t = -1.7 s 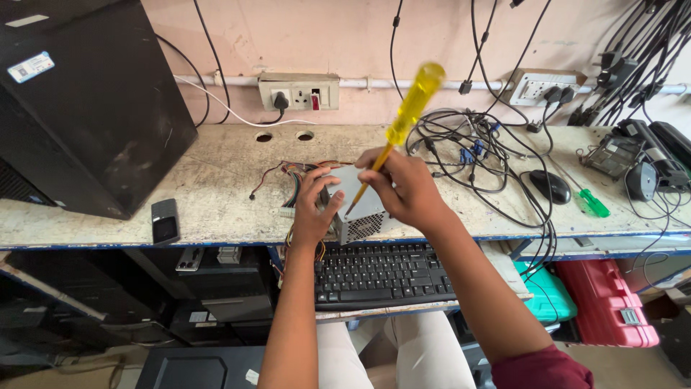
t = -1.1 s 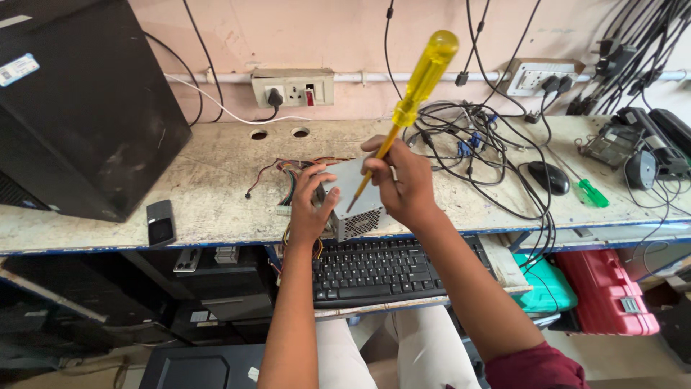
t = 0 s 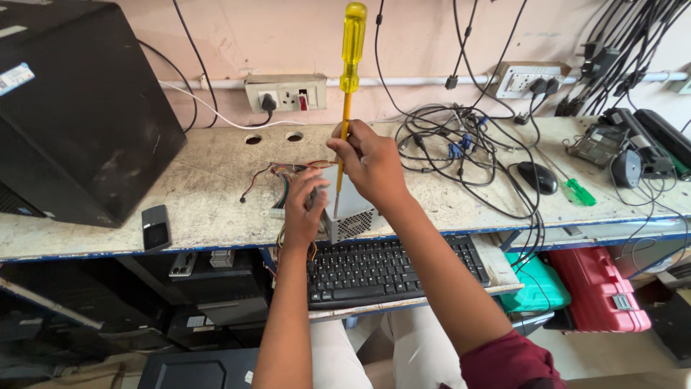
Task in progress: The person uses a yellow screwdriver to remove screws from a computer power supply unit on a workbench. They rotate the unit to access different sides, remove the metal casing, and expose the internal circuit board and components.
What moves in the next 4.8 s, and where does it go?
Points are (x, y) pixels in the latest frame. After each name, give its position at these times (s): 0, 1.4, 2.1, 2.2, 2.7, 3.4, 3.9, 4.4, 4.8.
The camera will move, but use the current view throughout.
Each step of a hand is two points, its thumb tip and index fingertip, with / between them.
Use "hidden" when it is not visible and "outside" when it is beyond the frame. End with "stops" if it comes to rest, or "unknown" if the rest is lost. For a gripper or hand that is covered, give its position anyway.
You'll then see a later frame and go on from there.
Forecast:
yellow screwdriver: (348, 104) (337, 113) (336, 111) (346, 113) (353, 112) (345, 108) (293, 92) (322, 109) (327, 111)
left hand: (327, 191)/(325, 183) (330, 195)/(343, 210) (332, 203)/(342, 200) (334, 205)/(341, 205) (342, 209)/(329, 205) (343, 205)/(344, 199) (333, 202)/(333, 197) (331, 214)/(330, 204) (327, 222)/(332, 213)
right hand: (333, 141)/(340, 140) (349, 0)/(336, 49) (354, 25)/(325, 34) (373, 25)/(343, 39) (338, 42)/(339, 25) (309, 79)/(337, 24) (323, 180)/(317, 182) (321, 182)/(312, 168) (337, 162)/(325, 152)

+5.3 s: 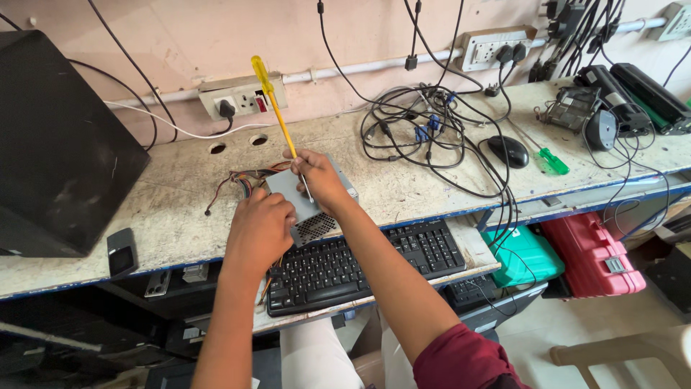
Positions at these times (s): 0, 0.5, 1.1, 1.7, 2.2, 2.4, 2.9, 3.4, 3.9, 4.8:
yellow screwdriver: (282, 124) (281, 124) (447, 115) (448, 111) (446, 110) (444, 110) (444, 111) (409, 131) (398, 151) (401, 158)
grey metal power supply cover: (302, 189) (300, 190) (310, 187) (310, 187) (310, 187) (310, 187) (310, 187) (313, 188) (319, 187) (310, 182)
left hand: (290, 222)/(290, 221) (295, 221)/(289, 218) (315, 204)/(310, 205) (408, 199)/(401, 201) (414, 184)/(399, 168) (429, 221)/(396, 193) (417, 225)/(409, 207) (271, 181)/(265, 169) (280, 182)/(279, 179) (274, 188)/(268, 191)
right hand: (296, 159)/(284, 156) (293, 160)/(281, 156) (450, 147)/(442, 156) (448, 145)/(442, 161) (447, 144)/(440, 159) (446, 145)/(440, 159) (445, 146)/(439, 158) (422, 168)/(430, 161) (410, 172)/(418, 164) (320, 239)/(356, 156)

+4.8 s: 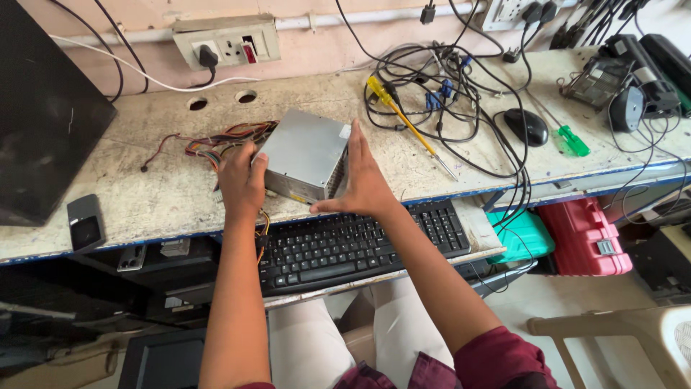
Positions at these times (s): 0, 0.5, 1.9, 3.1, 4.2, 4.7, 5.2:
power supply unit with coloured wires: (306, 158) (317, 157) (312, 147) (316, 146) (336, 166) (340, 164) (332, 158)
grey metal power supply cover: (306, 148) (316, 149) (313, 165) (320, 168) (328, 141) (331, 138) (325, 136)
left hand: (265, 154)/(257, 156) (263, 152)/(266, 147) (306, 177)/(294, 146) (310, 184)/(285, 141) (312, 192)/(298, 148) (311, 188)/(297, 146) (308, 182)/(292, 137)
right hand: (315, 213)/(360, 121) (341, 205)/(355, 116) (344, 185)/(348, 119) (350, 177)/(354, 119) (373, 170)/(360, 119) (383, 159)/(376, 121) (374, 151)/(372, 123)

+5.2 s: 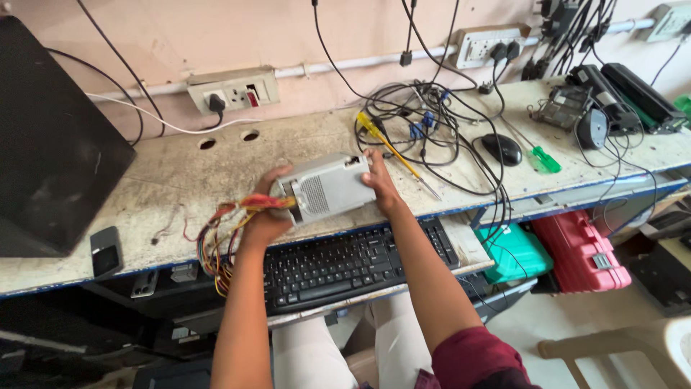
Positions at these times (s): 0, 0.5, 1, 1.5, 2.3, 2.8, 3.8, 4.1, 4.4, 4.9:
grey metal power supply cover: (320, 168) (315, 163) (314, 163) (307, 170) (309, 174) (314, 179) (317, 176) (326, 186) (314, 190) (320, 193)
left hand: (306, 209)/(290, 169) (297, 202)/(279, 164) (261, 237)/(245, 226) (233, 211)/(225, 202) (366, 237)/(319, 226) (274, 241)/(273, 240) (306, 193)/(272, 160) (312, 203)/(275, 145) (300, 207)/(259, 142) (311, 210)/(279, 163)
right hand: (365, 179)/(363, 155) (364, 177)/(363, 157) (366, 174)/(369, 148) (350, 197)/(358, 161) (350, 203)/(355, 155) (353, 201)/(347, 155) (357, 174)/(351, 149) (362, 171)/(360, 144) (356, 177)/(360, 136) (367, 164)/(359, 151)

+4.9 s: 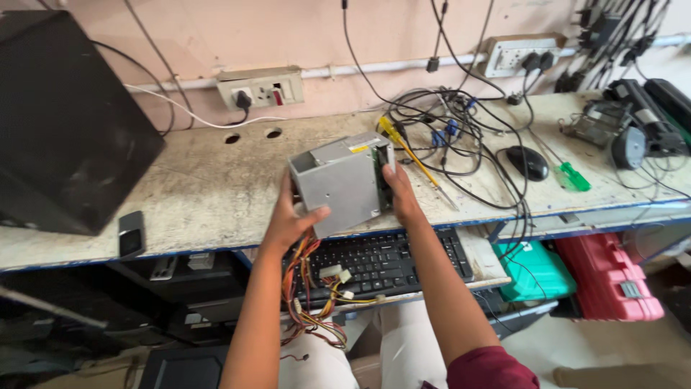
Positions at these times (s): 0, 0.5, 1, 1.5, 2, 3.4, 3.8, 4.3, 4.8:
power supply unit with coloured wires: (345, 184) (358, 182) (364, 172) (363, 174) (361, 174) (372, 159) (350, 170) (343, 173) (357, 167)
grey metal power supply cover: (337, 194) (301, 211) (208, 209) (230, 173) (230, 179) (183, 160) stops
left hand: (327, 211)/(300, 163) (283, 226)/(258, 190) (185, 226)/(189, 209) (251, 207)/(239, 174) (266, 206)/(242, 182) (293, 157)/(296, 139) (322, 194)/(307, 165) (303, 190)/(307, 167) (317, 191)/(313, 176)
right hand: (386, 169)/(380, 155) (394, 165)/(384, 164) (398, 160)/(391, 152) (396, 160)/(393, 148) (392, 162)/(389, 149) (399, 163)/(403, 155) (358, 193)/(387, 149) (355, 201)/(384, 150) (374, 187)/(388, 141)

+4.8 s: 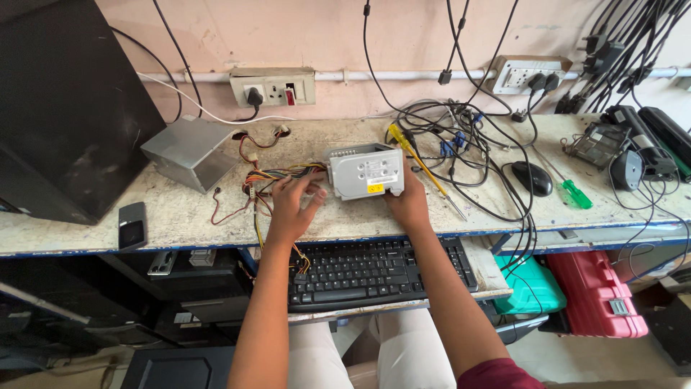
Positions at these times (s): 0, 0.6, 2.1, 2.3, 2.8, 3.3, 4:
power supply unit with coloured wires: (366, 172) (347, 181) (340, 182) (341, 180) (345, 181) (344, 179) (343, 172)
left hand: (326, 193)/(321, 177) (313, 185)/(311, 172) (309, 190)/(301, 165) (315, 195)/(301, 168) (320, 195)/(315, 176) (325, 191)/(315, 171) (320, 185)/(312, 173)
right hand: (381, 193)/(399, 148) (386, 201)/(376, 156) (377, 208)/(378, 165) (371, 212)/(379, 161) (369, 210)/(371, 172) (378, 187)/(374, 170) (382, 183)/(377, 174)

